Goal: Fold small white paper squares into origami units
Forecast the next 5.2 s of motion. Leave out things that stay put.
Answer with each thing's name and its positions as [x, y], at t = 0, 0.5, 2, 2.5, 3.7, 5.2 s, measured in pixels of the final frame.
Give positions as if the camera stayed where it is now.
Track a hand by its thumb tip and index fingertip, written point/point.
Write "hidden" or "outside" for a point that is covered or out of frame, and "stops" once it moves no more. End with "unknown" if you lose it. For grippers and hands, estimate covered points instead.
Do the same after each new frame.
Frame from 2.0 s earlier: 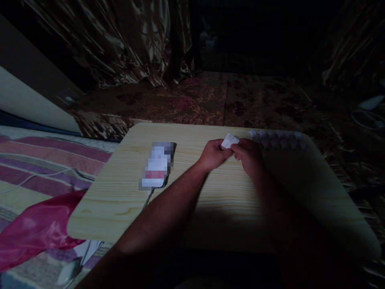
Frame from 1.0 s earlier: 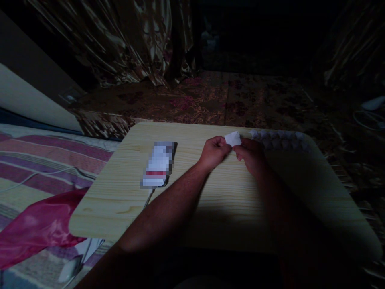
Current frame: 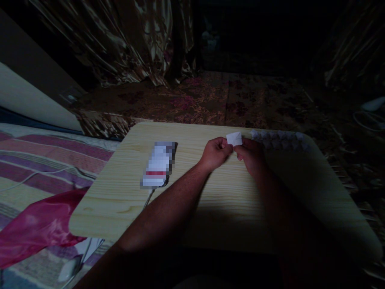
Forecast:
small folded white paper: [235, 139] [236, 140] [233, 138] [230, 142] [227, 143] [227, 152]
left hand: [234, 146]/[229, 149] [234, 148]/[229, 150] [234, 147]/[228, 149] [233, 142]/[229, 146] [234, 147]/[229, 141] [230, 147]/[227, 141]

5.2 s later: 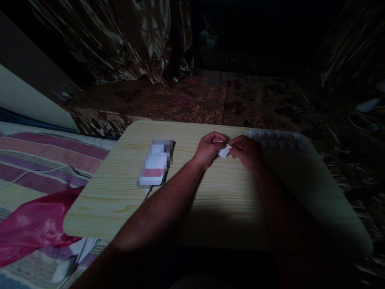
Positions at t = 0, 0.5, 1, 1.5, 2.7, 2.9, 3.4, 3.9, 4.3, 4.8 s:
small folded white paper: [224, 151] [225, 157] [227, 157] [227, 159] [230, 157] stops
left hand: [228, 146]/[225, 140] [231, 151]/[228, 145] [229, 151]/[230, 146] [231, 155]/[231, 146] [233, 154]/[231, 145] [233, 154]/[231, 146] [233, 155]/[232, 147] [234, 153]/[232, 145] stops
right hand: [229, 149]/[230, 145] [231, 152]/[231, 152] [233, 151]/[234, 152] [232, 152]/[234, 153] [233, 148]/[233, 150] [234, 149]/[233, 150] [233, 149]/[233, 151] [233, 149]/[232, 147] stops

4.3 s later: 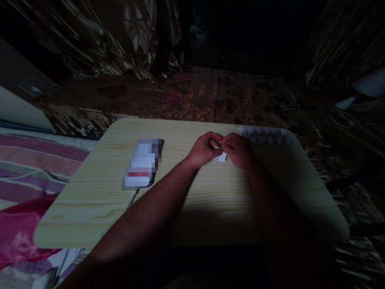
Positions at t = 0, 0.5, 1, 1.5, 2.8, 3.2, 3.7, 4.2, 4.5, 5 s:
small folded white paper: [221, 156] [220, 155] [220, 148] [219, 149] [219, 149] [218, 149] [220, 148] [219, 146] [220, 148] [219, 142]
left hand: [224, 152]/[222, 142] [223, 153]/[220, 141] [223, 145]/[219, 138] stops

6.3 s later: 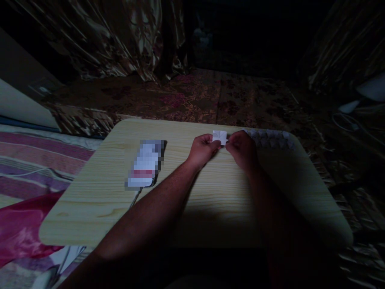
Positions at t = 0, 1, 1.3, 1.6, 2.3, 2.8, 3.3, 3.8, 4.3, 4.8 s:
right hand: [227, 145]/[229, 141] [226, 147]/[227, 148] [226, 146]/[226, 147] [227, 145]/[226, 146] [226, 145]/[223, 147] [225, 146]/[222, 149] [225, 141]/[225, 145] [224, 144]/[223, 148] stops

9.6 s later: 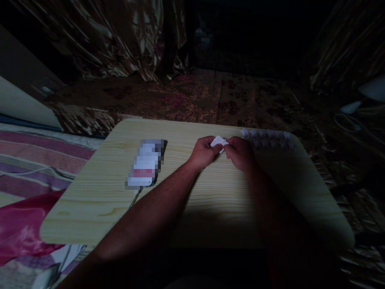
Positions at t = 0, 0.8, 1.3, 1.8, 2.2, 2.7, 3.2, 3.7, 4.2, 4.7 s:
small folded white paper: [220, 143] [224, 143] [223, 146] [222, 145] [222, 145] [216, 136] [217, 139] [216, 140] stops
left hand: [224, 147]/[221, 148] [222, 142]/[219, 146] [224, 145]/[218, 149] [224, 144]/[219, 148] [225, 144]/[220, 147] [218, 139]/[212, 138] [222, 143]/[218, 138] [222, 140]/[221, 142] stops
right hand: [226, 147]/[227, 151] [228, 141]/[230, 145] [225, 143]/[227, 148] [226, 143]/[228, 148] [226, 142]/[229, 144] [221, 145]/[227, 141] [223, 146]/[223, 141] [224, 147]/[223, 143] stops

